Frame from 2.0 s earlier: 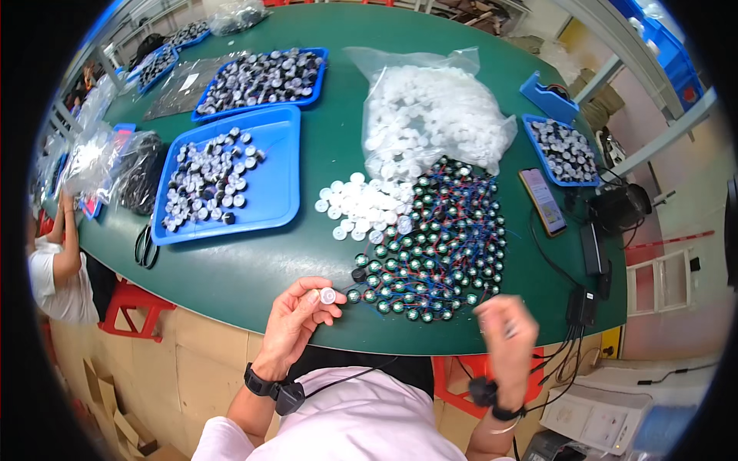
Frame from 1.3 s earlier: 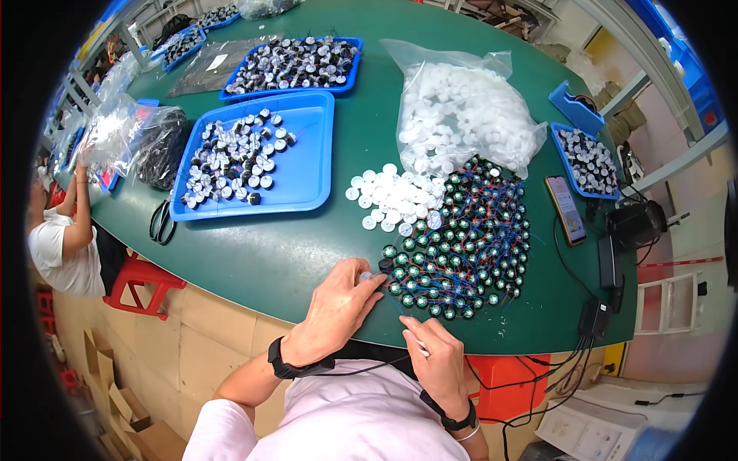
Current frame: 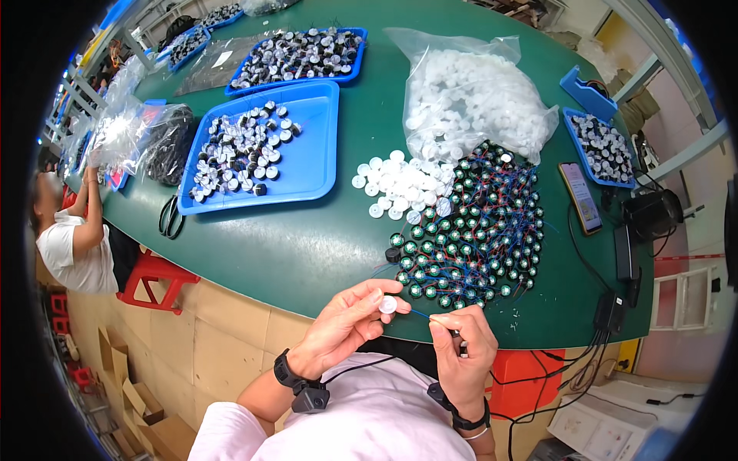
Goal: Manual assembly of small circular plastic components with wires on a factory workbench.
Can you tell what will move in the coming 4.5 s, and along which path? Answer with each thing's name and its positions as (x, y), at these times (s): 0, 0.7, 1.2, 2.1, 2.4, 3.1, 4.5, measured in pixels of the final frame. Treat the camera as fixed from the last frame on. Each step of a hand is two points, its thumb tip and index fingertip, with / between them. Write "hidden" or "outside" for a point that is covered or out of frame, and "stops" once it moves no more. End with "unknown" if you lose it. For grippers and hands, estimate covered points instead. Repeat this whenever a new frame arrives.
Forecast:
white round plastic cap: (387, 304) (401, 309) (404, 311) (409, 315) stops
metal tweezers: (462, 348) (453, 358) (449, 364) (437, 367) (439, 364) (441, 341) (431, 345)
left hand: (374, 294)/(397, 286) (391, 290)/(413, 304) (396, 294)/(414, 306) (402, 297)/(414, 311) unknown
right hand: (436, 324)/(438, 319) (429, 332)/(437, 321) (428, 332)/(436, 322) (427, 328)/(432, 320) (427, 326)/(432, 319) (422, 319)/(434, 311) (426, 317)/(430, 310)

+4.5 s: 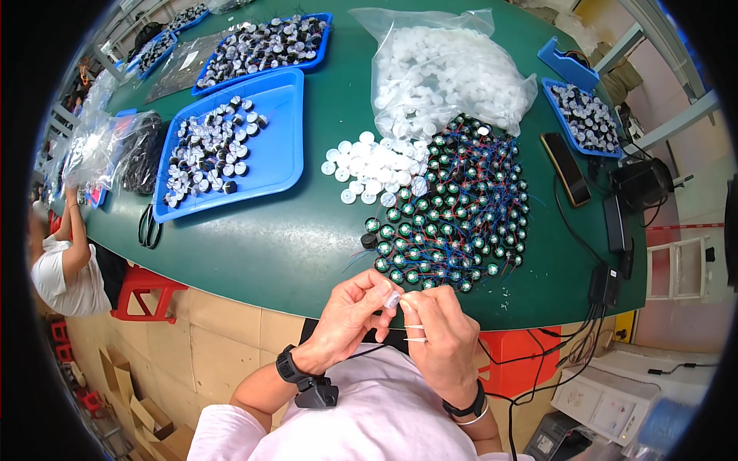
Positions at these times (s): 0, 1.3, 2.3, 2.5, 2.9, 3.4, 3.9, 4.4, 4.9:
white round plastic cap: (392, 300) (392, 288) (399, 306) (394, 309) (403, 320) (401, 312) (414, 312) stops
black round component with red and blue wires: hidden (415, 302) (414, 322) (402, 324) (398, 316) (393, 308) (401, 309) stops
metal tweezers: (416, 334) (423, 318) (419, 329) (457, 324) (451, 312) (457, 332) (460, 325) (464, 322) (454, 328)
left hand: (384, 282)/(393, 296) (388, 298)/(388, 279) (397, 315)/(400, 299) (392, 321)/(393, 296) (401, 323)/(404, 289) (388, 297)/(398, 296) (392, 309)/(404, 294) stops
right hand: (408, 305)/(411, 298) (397, 301)/(408, 294) (390, 321)/(416, 282) (410, 323)/(419, 287) (410, 312)/(410, 315) (411, 327)/(418, 300) (417, 322)/(418, 301) stops

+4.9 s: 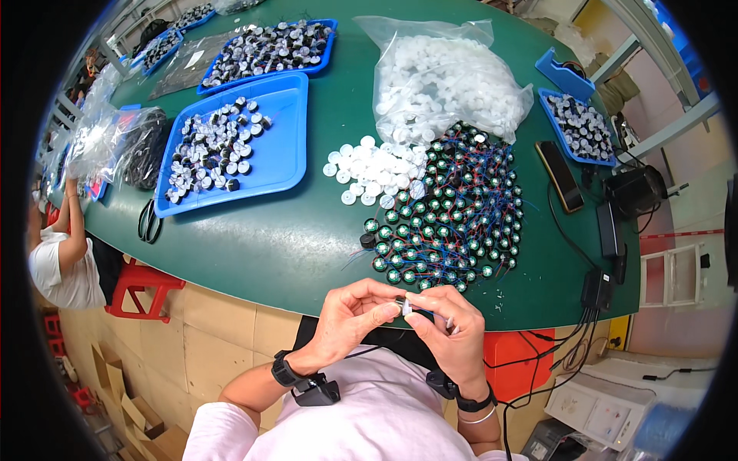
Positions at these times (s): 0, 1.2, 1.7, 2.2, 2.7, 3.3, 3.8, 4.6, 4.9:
white round plastic cap: (407, 309) (405, 300) (407, 298) (404, 304) (405, 301) (406, 295) stops
black round component with red and blue wires: (399, 305) (398, 295) (401, 296) (399, 299) (399, 298) (399, 295) (395, 295) stops
metal tweezers: (450, 326) (448, 319) (448, 317) (439, 331) (450, 317) (442, 317) (443, 315) (448, 309) (448, 311)
left hand: (394, 308)/(399, 294) (394, 303)/(402, 287) (395, 305)/(400, 289) (394, 300)/(398, 297) (391, 292)/(399, 295) (395, 300)/(398, 288) stops
right hand: (411, 317)/(411, 297) (410, 308)/(411, 289) (411, 306)/(415, 296) (410, 310)/(412, 299) (411, 310)/(413, 289) (409, 302)/(411, 294) stops

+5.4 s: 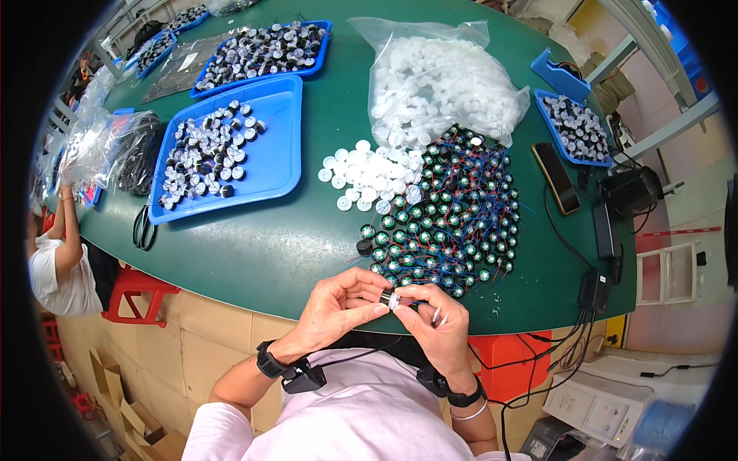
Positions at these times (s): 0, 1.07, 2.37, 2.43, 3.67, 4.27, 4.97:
white round plastic cap: (394, 301) (393, 299) (390, 300) (390, 300) (387, 298) (396, 301) (410, 306)
black round component with red and blue wires: (386, 297) (383, 295) (382, 297) (382, 297) (382, 297) (388, 300) (397, 309)
left hand: (383, 309)/(388, 288) (382, 305)/(387, 289) (379, 303)/(381, 294) (380, 304)/(382, 295) (380, 308)/(382, 290) (386, 313)/(388, 287) (390, 323)/(394, 296)
right hand: (398, 310)/(400, 294) (406, 312)/(411, 283) (397, 311)/(397, 286) (396, 310)/(396, 290) (392, 306)/(392, 296) (403, 316)/(411, 288) (419, 315)/(412, 294)

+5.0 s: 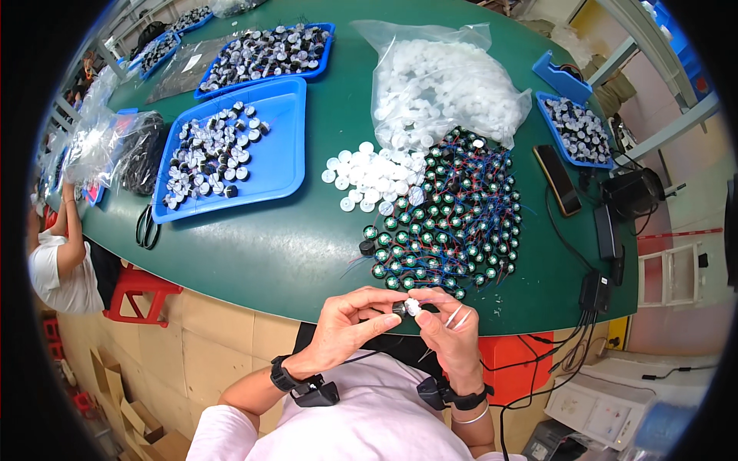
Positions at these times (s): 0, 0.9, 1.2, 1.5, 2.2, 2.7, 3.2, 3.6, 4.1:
metal tweezers: (454, 319) (453, 319) (454, 320) (455, 314) (448, 323) (442, 319) (443, 322) (440, 333) (454, 323)
left hand: (393, 323)/(397, 296) (396, 314)/(403, 297) (397, 310)/(405, 296) (396, 309)/(404, 295) (394, 309)/(400, 293) (397, 309)/(403, 299) (397, 313)/(403, 303) (394, 311)/(401, 306) (395, 302)/(402, 303)
right hand: (421, 315)/(415, 294) (423, 310)/(417, 295) (424, 307)/(418, 291) (424, 306)/(418, 288) (412, 311)/(411, 295) (412, 315)/(413, 301) (408, 320)/(414, 309) (406, 322)/(408, 309) (415, 317)/(418, 296)

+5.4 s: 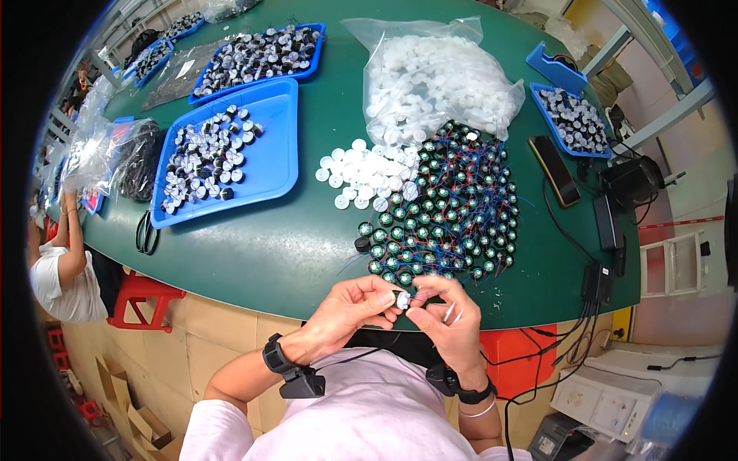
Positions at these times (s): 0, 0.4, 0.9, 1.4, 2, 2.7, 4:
white round plastic cap: (404, 300) (396, 302) (403, 302) (400, 300) (371, 290) (342, 289) (344, 285)
black round component with red and blue wires: (397, 297) (391, 300) (396, 299) (388, 305) (365, 300) (344, 293) (344, 290)
metal tweezers: (451, 316) (439, 315) (448, 320) (440, 315) (411, 328) (386, 270) (374, 262)
left hand: (388, 294)/(397, 298) (390, 304)/(394, 297) (388, 299)/(398, 295) (380, 307)/(389, 297) (362, 307)/(361, 286) (344, 303)/(344, 275) (341, 294)/(349, 277)
right hand: (411, 312)/(419, 282) (400, 307)/(404, 301) (407, 314)/(411, 290) (407, 302)/(399, 297) (455, 293)/(407, 318) (419, 252)/(383, 257) (411, 231)/(365, 264)

